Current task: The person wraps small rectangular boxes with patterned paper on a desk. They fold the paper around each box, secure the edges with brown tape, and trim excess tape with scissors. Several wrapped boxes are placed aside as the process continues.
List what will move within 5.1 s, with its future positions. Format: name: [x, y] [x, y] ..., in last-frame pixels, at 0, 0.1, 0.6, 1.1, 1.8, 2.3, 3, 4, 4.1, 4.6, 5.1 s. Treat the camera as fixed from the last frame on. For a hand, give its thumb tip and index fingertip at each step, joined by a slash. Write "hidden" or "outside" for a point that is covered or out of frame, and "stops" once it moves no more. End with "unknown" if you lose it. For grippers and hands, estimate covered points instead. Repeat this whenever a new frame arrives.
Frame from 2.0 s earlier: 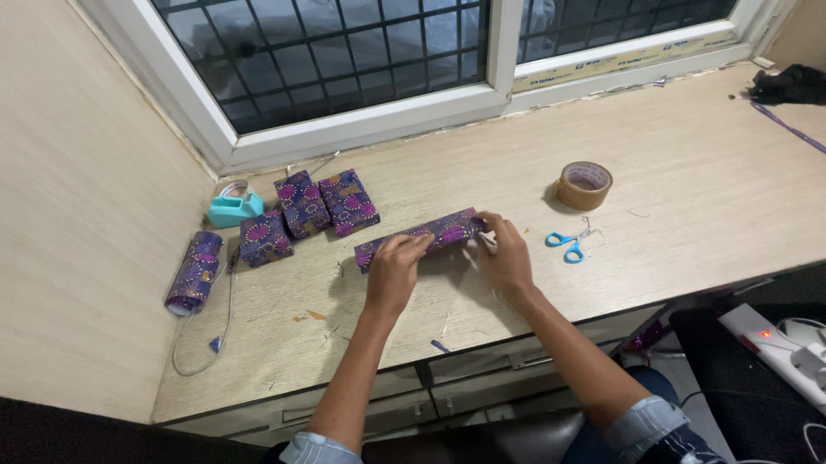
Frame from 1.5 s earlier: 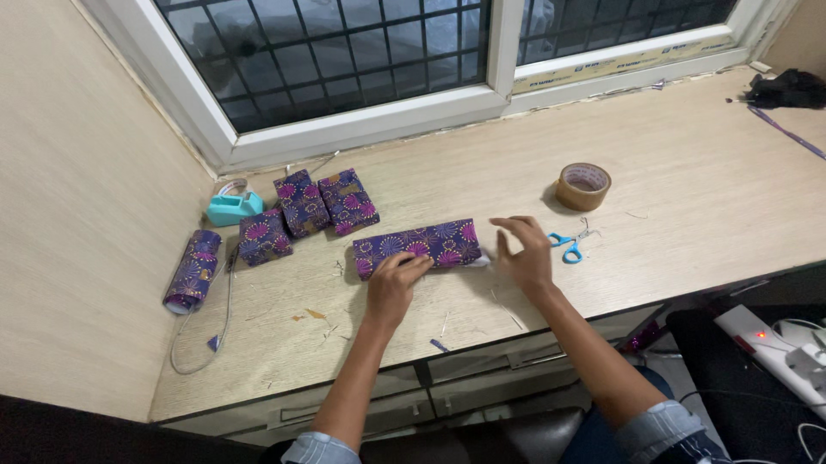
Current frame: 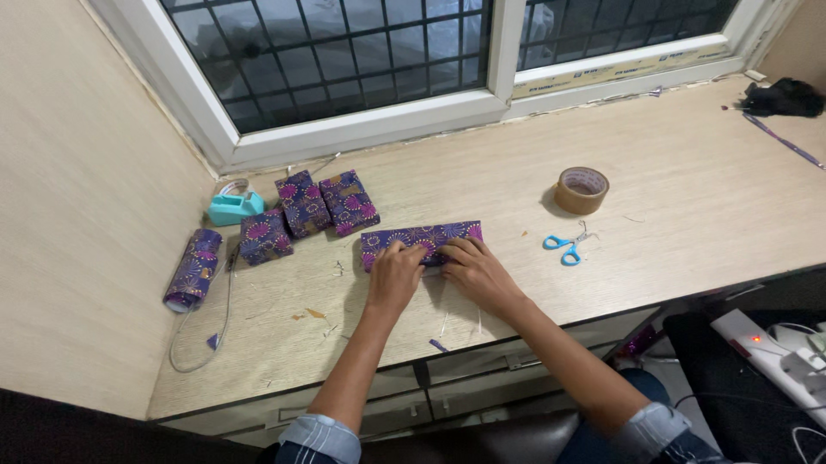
brown tape roll: [581, 191] [581, 191] [581, 192] [506, 215] [481, 239] [491, 234] [488, 234] [494, 238] [495, 240] [476, 262] [472, 254]
left hand: [423, 269]/[425, 251] [424, 269]/[427, 251] [431, 275]/[423, 252] [455, 261]/[441, 236] [455, 243]/[457, 245] [332, 257]/[328, 268] [296, 275]/[289, 272] [360, 268]/[375, 242] [406, 264]/[410, 239] [465, 278]/[452, 229] [464, 270]/[458, 259]
right hand: [450, 275]/[446, 267] [458, 267]/[456, 259] [587, 210]/[588, 188] [519, 246]/[518, 234] [496, 269]/[493, 254] [498, 260]/[500, 249] [498, 262]/[501, 250] [511, 257]/[509, 246] [514, 257]/[508, 244] [501, 270]/[491, 257] [480, 279]/[488, 228]

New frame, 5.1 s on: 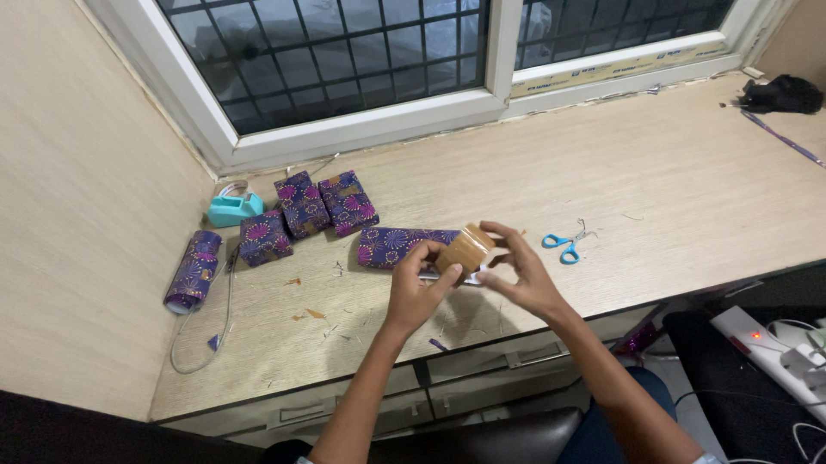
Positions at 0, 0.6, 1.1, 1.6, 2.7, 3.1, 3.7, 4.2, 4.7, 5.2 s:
brown tape roll: [466, 251] [474, 250] [476, 252] [475, 254] [476, 254] [481, 256] [482, 264] [481, 263] [490, 262] [489, 285]
left hand: [459, 268]/[453, 257] [465, 270]/[462, 262] [469, 269]/[460, 272] [457, 266]/[458, 264] [465, 254]/[459, 252] [459, 253]/[454, 240] [465, 255]/[462, 249] [461, 251]/[460, 246] [477, 256]/[469, 249] [470, 245]/[461, 247]
right hand: [475, 276]/[484, 225] [479, 276]/[483, 221] [485, 282]/[483, 225] [482, 288]/[488, 214] [473, 295]/[486, 210] [476, 293]/[491, 207] [478, 300]/[485, 209] [480, 291]/[490, 209] [492, 292]/[494, 208] [498, 285]/[489, 229]

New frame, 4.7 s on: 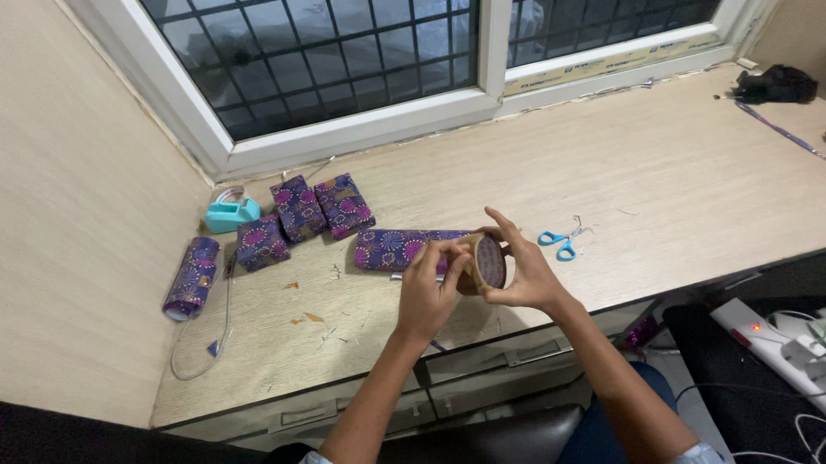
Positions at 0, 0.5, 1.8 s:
brown tape roll: [481, 263] [482, 285] [479, 290]
right hand: [485, 292]/[485, 208] [491, 285]/[481, 229] [540, 247]/[553, 250]

